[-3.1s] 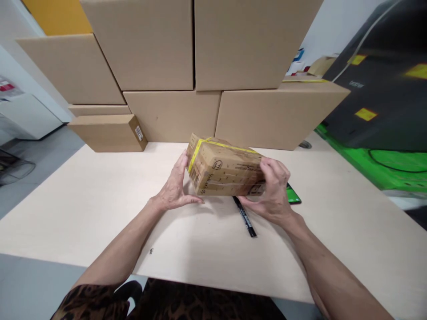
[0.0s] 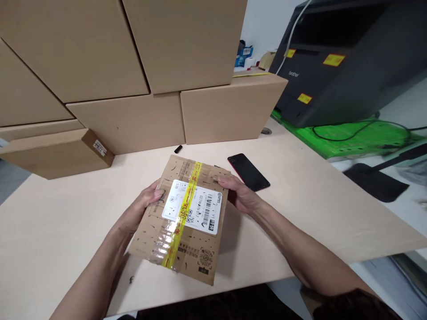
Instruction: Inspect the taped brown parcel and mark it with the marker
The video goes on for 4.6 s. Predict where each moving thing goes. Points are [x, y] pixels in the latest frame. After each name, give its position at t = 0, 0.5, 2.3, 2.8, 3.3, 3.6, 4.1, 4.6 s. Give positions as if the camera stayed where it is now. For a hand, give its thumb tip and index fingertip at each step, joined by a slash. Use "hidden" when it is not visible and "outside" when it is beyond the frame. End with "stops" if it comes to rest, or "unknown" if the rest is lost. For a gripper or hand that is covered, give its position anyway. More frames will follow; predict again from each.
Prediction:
brown parcel with yellow tape: [183, 216] [184, 243] [193, 208] [191, 208] [195, 198] [199, 177] [189, 176] [178, 179]
left hand: [167, 190]/[179, 179] [165, 187]/[170, 190] unknown
right hand: [215, 179]/[207, 173] [202, 192]/[202, 193] [212, 180]/[210, 171] [213, 179]/[216, 165] [217, 173]/[220, 157] [227, 164]/[229, 153] [222, 171]/[223, 163] [215, 175]/[211, 164]

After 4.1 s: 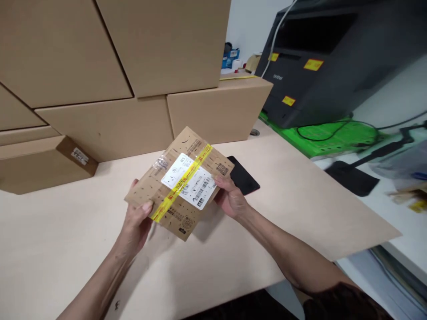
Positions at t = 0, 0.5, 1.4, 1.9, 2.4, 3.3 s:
brown parcel with yellow tape: [180, 183] [168, 187] [185, 185] [186, 196] [187, 196] [189, 197]
left hand: [155, 195]/[148, 179] [139, 190]/[143, 177] [155, 194]/[157, 176] [155, 200]/[164, 181] [151, 207]/[149, 174] [154, 216]/[143, 184]
right hand: [214, 177]/[215, 167] [207, 182]/[203, 169] [211, 185]/[207, 163] [213, 192]/[214, 155] [215, 199]/[214, 155] [216, 203]/[218, 162]

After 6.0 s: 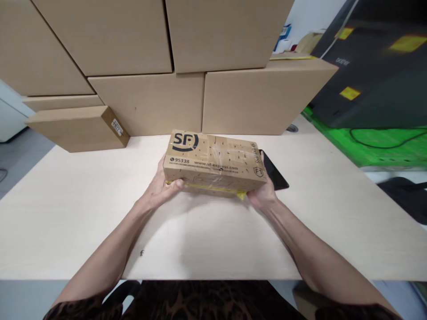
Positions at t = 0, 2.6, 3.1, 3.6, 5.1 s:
brown parcel with yellow tape: [213, 164] [206, 162] [244, 170] [232, 180] [208, 179]
right hand: [258, 155]/[236, 149] [252, 166]/[245, 146] unknown

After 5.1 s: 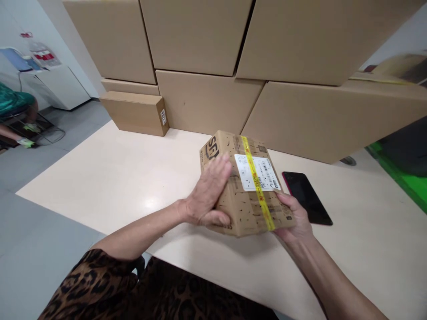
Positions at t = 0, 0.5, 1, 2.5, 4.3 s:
brown parcel with yellow tape: [246, 184] [243, 189] [261, 185] [283, 197] [268, 175]
left hand: [231, 231]/[230, 165] [212, 161]/[203, 142] [230, 196]/[220, 151] [214, 194]/[244, 195] [222, 175]/[220, 150]
right hand: [271, 189]/[263, 185] [263, 200]/[257, 175] [279, 195]/[279, 172] [318, 173]/[302, 171] [293, 185]/[292, 170]

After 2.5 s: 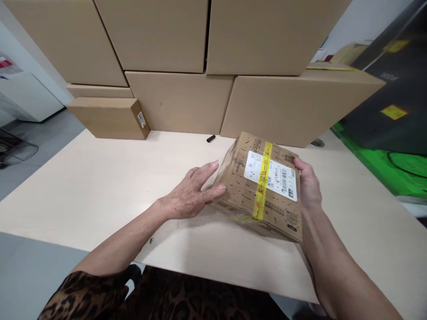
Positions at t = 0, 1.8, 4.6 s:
brown parcel with yellow tape: [262, 186] [246, 168] [227, 174]
left hand: [200, 192]/[222, 190] [202, 174]/[201, 149] [179, 151]/[192, 158]
right hand: [289, 159]/[276, 159] [268, 174]/[268, 160] [270, 165]/[265, 159]

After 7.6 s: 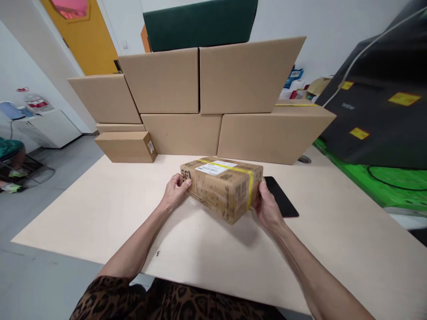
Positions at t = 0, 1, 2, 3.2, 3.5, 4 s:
brown parcel with yellow tape: [222, 187] [224, 177] [225, 178] [226, 192] [208, 183] [207, 178]
left hand: [192, 179]/[184, 184] [189, 193]/[182, 165] [201, 189]/[205, 179] [204, 221]/[186, 178] [187, 185]/[181, 170] [182, 174]/[190, 172]
right hand: [260, 180]/[248, 179] [270, 179]/[255, 185] [245, 188]/[247, 178] unknown

